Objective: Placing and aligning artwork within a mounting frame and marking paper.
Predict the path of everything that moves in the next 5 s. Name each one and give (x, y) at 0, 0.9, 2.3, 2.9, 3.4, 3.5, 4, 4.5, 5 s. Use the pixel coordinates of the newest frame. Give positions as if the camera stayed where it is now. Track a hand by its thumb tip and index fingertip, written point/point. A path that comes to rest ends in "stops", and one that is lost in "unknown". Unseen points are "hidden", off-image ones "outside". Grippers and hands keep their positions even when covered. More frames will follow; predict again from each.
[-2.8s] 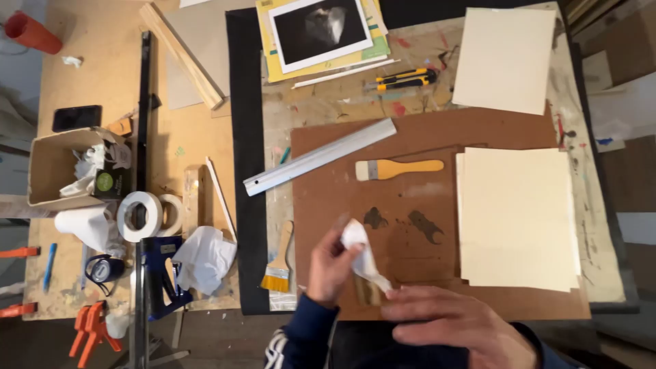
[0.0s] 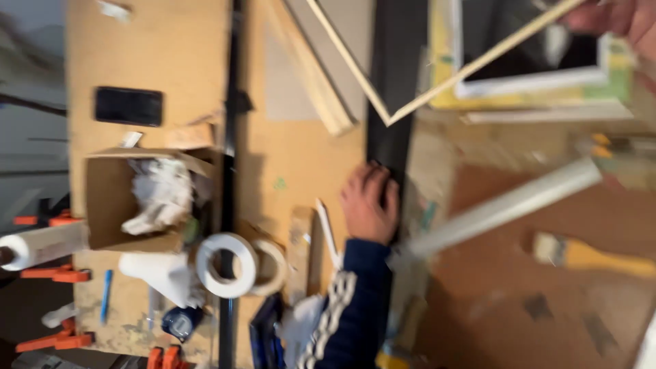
light wooden picture frame: (430, 36) (523, 351) (537, 352) stops
orange-handled brush with white bristles: (589, 256) (589, 256) (606, 276) (564, 263) (595, 295) (601, 301) outside outside (654, 258)
left hand: (393, 186)/(385, 171) (385, 360)/(368, 338) outside/(387, 356) outside/(377, 360) outside/(380, 365) outside/(382, 366) outside/(398, 355) (425, 368)/(418, 339) (465, 179)/(463, 146)
right hand: outside/(608, 10) outside (635, 311)/(649, 295) (566, 312)/(557, 300) outside outside outside outside (654, 147)/(651, 129)

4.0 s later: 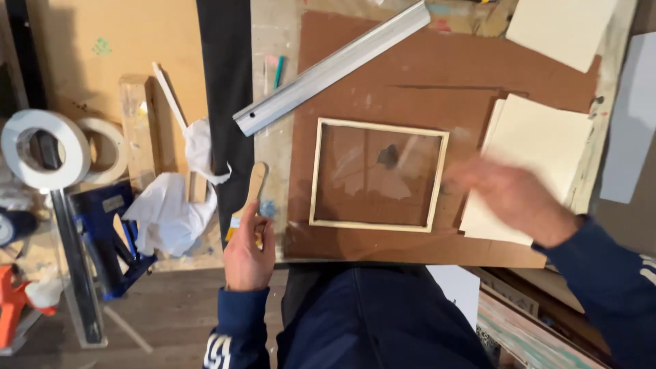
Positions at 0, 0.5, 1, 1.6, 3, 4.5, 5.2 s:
light wooden picture frame: (378, 175) (378, 175) (378, 175) (378, 175) (378, 175) (384, 162) (381, 166)
dark photo print with white border: outside outside outside outside (385, 178) (381, 163) (379, 167)
orange-handled brush with white bristles: (459, 83) (504, 76) (468, 58) stops
left hand: (270, 220)/(254, 197) (279, 200)/(266, 172) outside outside (310, 203)/(318, 185) (314, 213)/(312, 197) (314, 217)/(311, 202)
right hand: (451, 201)/(441, 195) (504, 119)/(498, 107) outside outside (448, 204)/(446, 184) (437, 216)/(440, 195) (441, 218)/(440, 206)

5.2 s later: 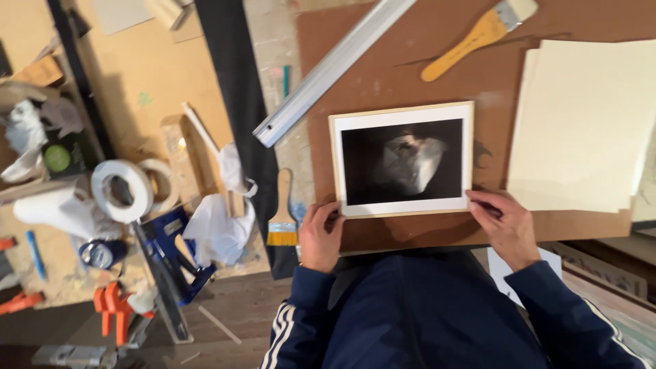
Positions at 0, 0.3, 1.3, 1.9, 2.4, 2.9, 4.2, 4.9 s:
light wooden picture frame: (403, 160) (399, 159) (396, 154) (402, 159) (402, 159) (402, 157) (401, 176) (406, 189)
dark photo print with white border: (403, 161) (399, 161) (396, 156) (402, 159) (402, 159) (402, 158) (402, 178) (406, 188)
left hand: (342, 218)/(338, 204) (343, 215)/(339, 203) (329, 192)/(327, 169) (329, 184)/(325, 164) (336, 188)/(328, 169) (332, 121)/(337, 108) (338, 144)/(329, 152) (341, 212)/(335, 194)
right hand: (474, 204)/(472, 192) (474, 206)/(473, 195) (474, 132)/(473, 122) (477, 138)/(479, 128) (478, 152)/(477, 144) (452, 98)/(456, 98) (471, 154)/(477, 146) (483, 184)/(476, 180)

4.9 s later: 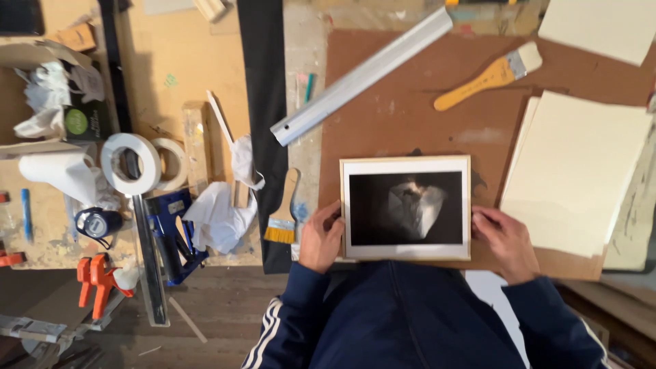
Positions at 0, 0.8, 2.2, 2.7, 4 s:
light wooden picture frame: (406, 208) (412, 118) hidden outside outside
dark photo print with white border: (406, 208) (411, 120) outside stops
aluminium ruler: (362, 76) (362, 76) (404, 60) (420, 58) (378, 69)
cream paper sheet: (577, 172) (577, 172) (577, 172) (577, 172) (608, 194)
stack of cream and white sheets: (573, 175) (573, 175) (573, 175) (573, 175) (590, 195)
left hand: (341, 219)/(338, 202) (340, 131)/(334, 118) (331, 80)/(324, 67) (409, 146)/(415, 124) (532, 201)/(534, 182)
right hand: (479, 216)/(473, 211) (492, 118)/(483, 119) outside outside outside

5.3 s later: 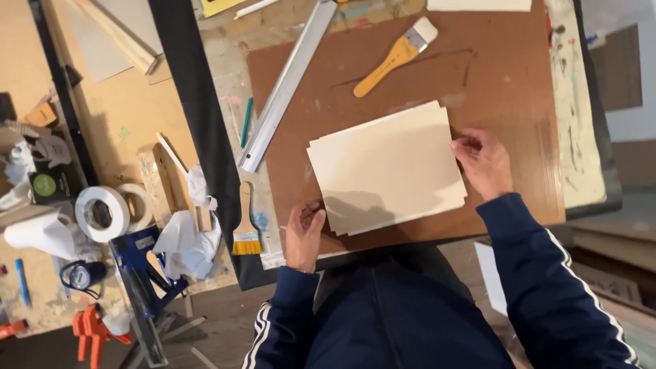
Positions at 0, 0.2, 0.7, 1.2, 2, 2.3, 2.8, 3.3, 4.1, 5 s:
cream paper sheet: (387, 168) (386, 174) (480, 54) outside outside stops
stack of cream and white sheets: (386, 170) (388, 173) (380, 158) (380, 158) (380, 158) (380, 158) (378, 164) (378, 161) (375, 158) (380, 153)
left hand: (321, 212)/(316, 203) (324, 209)/(319, 199) (276, 138)/(275, 136) outside (360, 102)/(355, 102) (390, 156)/(382, 152) (351, 203)/(349, 187) (336, 190)/(313, 157) (338, 181)/(331, 159) (368, 157)/(363, 128)
right hand: (453, 145)/(463, 134) (442, 141)/(455, 131) (528, 76)/(529, 63) (497, 42)/(490, 45) (476, 72)/(474, 77) (462, 109)/(463, 110) (442, 151)/(452, 141) (437, 159)/(449, 136) (408, 182)/(406, 162) (379, 156)/(369, 124)

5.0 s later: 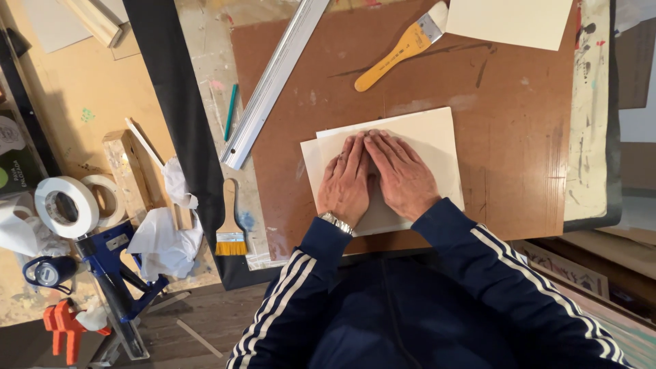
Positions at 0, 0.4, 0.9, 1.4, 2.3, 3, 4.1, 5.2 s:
stack of cream and white sheets: (382, 172) (381, 174) (384, 176) (384, 172) (381, 175) (383, 173) (394, 165) (391, 162)
left hand: (368, 172)/(364, 141) (369, 179)/(358, 144) (380, 211)/(373, 172) (382, 211)/(376, 173) (326, 168)/(296, 143) (324, 175)/(326, 160) (384, 203)/(389, 182) (382, 196)/(387, 181)
right hand: (380, 173)/(371, 139) (414, 163)/(416, 129) (413, 156)/(423, 121) (392, 166)/(382, 138) (379, 174)/(369, 147) (392, 168)/(388, 141) (442, 119)/(450, 121) (434, 140)/(430, 117)

